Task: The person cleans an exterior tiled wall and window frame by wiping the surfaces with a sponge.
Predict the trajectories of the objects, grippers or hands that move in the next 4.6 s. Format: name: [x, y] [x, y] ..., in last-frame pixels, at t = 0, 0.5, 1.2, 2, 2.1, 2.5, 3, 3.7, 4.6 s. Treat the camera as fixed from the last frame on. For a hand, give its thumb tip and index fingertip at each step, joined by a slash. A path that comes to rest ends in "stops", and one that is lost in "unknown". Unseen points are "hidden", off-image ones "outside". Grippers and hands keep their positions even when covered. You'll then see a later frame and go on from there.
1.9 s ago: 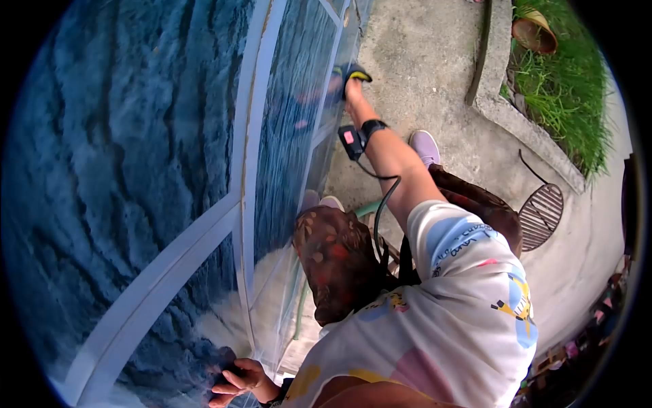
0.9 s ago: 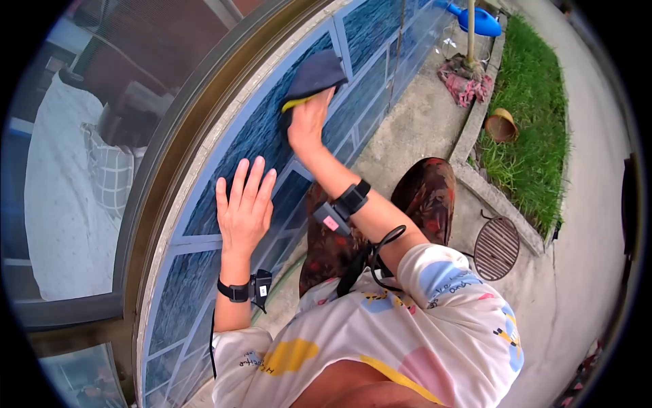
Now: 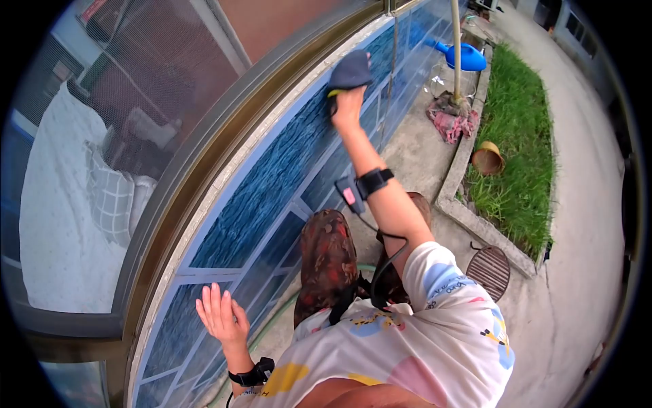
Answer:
dark gray and yellow cleaning cloth: [349, 74] [256, 238] [304, 141] [292, 118] [314, 127] [379, 99] [309, 188] [324, 109] [289, 160]
left hand: [229, 301]/[226, 291] [254, 267]/[249, 262] [234, 308]/[223, 305] [224, 297]/[213, 288] [223, 296]/[212, 286] [222, 302]/[212, 288] [214, 296]/[203, 287] [205, 319]/[191, 315] [196, 332]/[178, 332]
right hand: [336, 83]/[348, 64] [257, 239]/[252, 215] [292, 144]/[306, 117] [294, 127]/[302, 96] [314, 137]/[328, 111] [363, 106]/[366, 105] [304, 184]/[314, 167] [298, 134]/[303, 127] [265, 177]/[270, 155]

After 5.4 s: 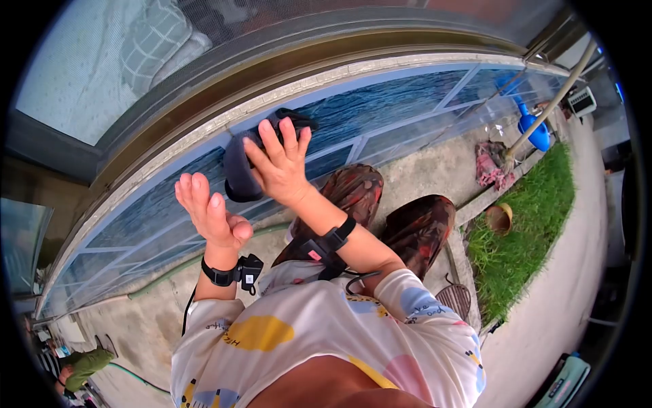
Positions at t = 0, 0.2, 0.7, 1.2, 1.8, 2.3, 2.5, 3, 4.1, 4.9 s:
dark gray and yellow cleaning cloth: [250, 161] [354, 95] [356, 102] [441, 85] [371, 112] [183, 226] [253, 188] [239, 215] [227, 235] [87, 254]
left hand: [245, 233]/[215, 191] [236, 228]/[206, 191] [233, 227]/[205, 190] [220, 222]/[192, 187] unknown
right hand: [257, 156]/[249, 133] [354, 101]/[381, 72] [345, 94]/[365, 74] [424, 74]/[446, 62] [349, 112]/[376, 91] [203, 213]/[186, 202] [237, 197]/[235, 175] [251, 207]/[244, 182] [235, 217]/[241, 211] [256, 200]/[246, 199]

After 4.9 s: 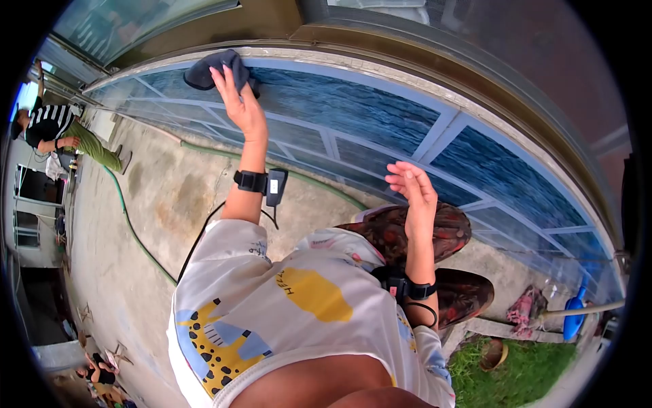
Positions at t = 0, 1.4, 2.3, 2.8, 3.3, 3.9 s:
dark gray and yellow cleaning cloth: [217, 71] [237, 77] [212, 89] [353, 144] [484, 170] [394, 132]
left hand: [244, 87]/[232, 68] [280, 84]/[242, 70] [240, 90]/[215, 89] [345, 149]/[358, 148] [460, 177]/[484, 179] [387, 143]/[412, 141]
right hand: [409, 172]/[399, 163] [420, 191]/[402, 189] [411, 190]/[396, 190] [414, 195]/[400, 194] [440, 209]/[424, 206] [432, 206]/[416, 202]

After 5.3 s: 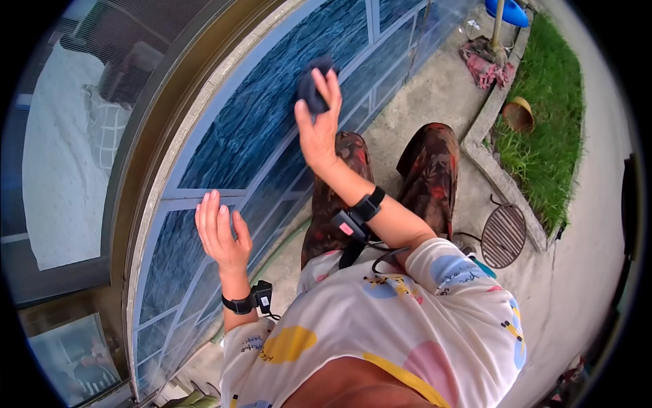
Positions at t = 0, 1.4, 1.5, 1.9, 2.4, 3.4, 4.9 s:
dark gray and yellow cleaning cloth: [315, 86] [312, 89] [336, 70] outside outside outside [379, 24]
left hand: [233, 210]/[222, 200] [232, 166]/[223, 150] [233, 161]/[229, 142] [244, 152]/[240, 129] [243, 154]/[239, 133] [241, 154]/[238, 132] [246, 149]/[242, 126]
right hand: [297, 106]/[316, 76] [318, 99]/[323, 62] [338, 77]/[351, 43] outside outside outside [372, 26]/[391, 1]

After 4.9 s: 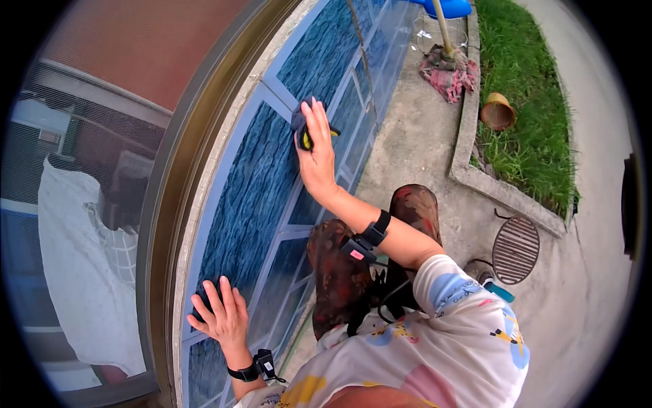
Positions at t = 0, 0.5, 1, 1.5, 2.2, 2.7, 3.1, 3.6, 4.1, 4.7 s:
dark gray and yellow cleaning cloth: [307, 129] [289, 172] [348, 114] [357, 105] [357, 151] [373, 132] [353, 195] [371, 126] [366, 127] [351, 101]
left hand: [232, 290]/[222, 276] [232, 288]/[223, 277] [232, 287]/[219, 276] [234, 287]/[219, 275] [235, 287]/[218, 276] [231, 294]/[215, 286] [228, 299]/[212, 289] [233, 290]/[218, 280] [236, 285]/[219, 274] [235, 315]/[225, 304]
right hand: [302, 131]/[309, 97] [283, 176]/[288, 144] [342, 115]/[352, 102] [350, 105]/[360, 96] [356, 146]/[360, 142] [374, 125]/[375, 124] [356, 186]/[355, 186] [370, 124]/[372, 123] [365, 123]/[364, 122] [341, 102]/[349, 93]

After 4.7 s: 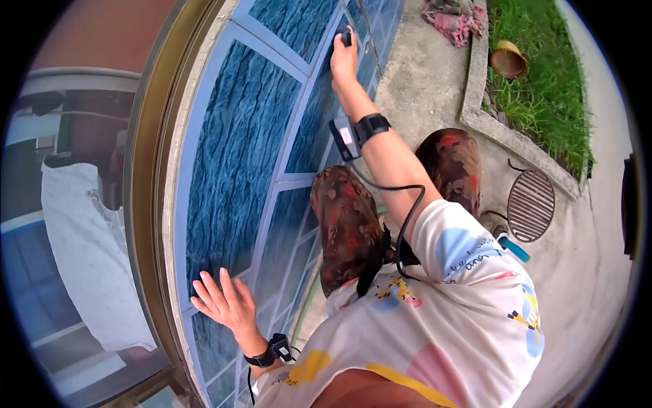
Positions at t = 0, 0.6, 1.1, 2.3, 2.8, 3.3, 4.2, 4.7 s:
dark gray and yellow cleaning cloth: [345, 38] [347, 33] [307, 172] [191, 208] [250, 98] [249, 261] [287, 107] [249, 191]
left hand: [234, 279]/[221, 268] [233, 275]/[218, 265] [236, 269]/[230, 251] [233, 308]/[225, 300] [240, 321]/[229, 333] [212, 333]/[199, 376] [206, 358]/[190, 382] [207, 357]/[193, 381]
right hand: [334, 39]/[343, 31] [340, 34]/[350, 25] [301, 167]/[311, 155] [200, 215]/[171, 200] [242, 108]/[240, 75] [259, 263]/[241, 274] [273, 126]/[280, 95] [257, 187]/[239, 176]

